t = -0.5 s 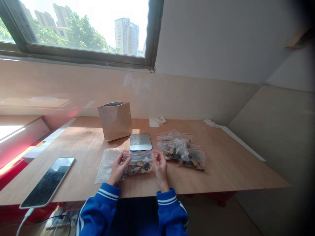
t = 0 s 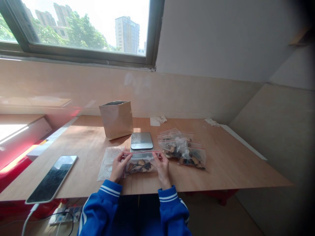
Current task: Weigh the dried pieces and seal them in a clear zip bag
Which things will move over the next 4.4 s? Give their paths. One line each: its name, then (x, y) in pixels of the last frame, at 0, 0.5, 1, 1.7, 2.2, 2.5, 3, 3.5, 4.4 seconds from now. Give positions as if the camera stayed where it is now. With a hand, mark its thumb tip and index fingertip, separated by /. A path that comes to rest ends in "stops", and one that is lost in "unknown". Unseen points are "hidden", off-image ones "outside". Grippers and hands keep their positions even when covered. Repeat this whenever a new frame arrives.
clear zip bag of dried pieces: (141, 163) (140, 163) (140, 165) (139, 166) (139, 166) (139, 166) (138, 166) (136, 165) (176, 158)
left hand: (132, 155)/(132, 155) (134, 156)/(134, 156) (133, 156)/(133, 158) (136, 159)/(136, 159) (136, 159)/(137, 159) (137, 161)/(137, 160) (136, 161)/(137, 159) (135, 159)/(136, 158) (117, 155)/(117, 150)
right hand: (155, 153)/(153, 153) (153, 155)/(151, 152) (150, 155)/(149, 156) (148, 157)/(146, 157) (147, 158)/(145, 157) (144, 160)/(145, 162) (142, 161)/(141, 159) (138, 158)/(137, 161) (179, 143)/(185, 139)

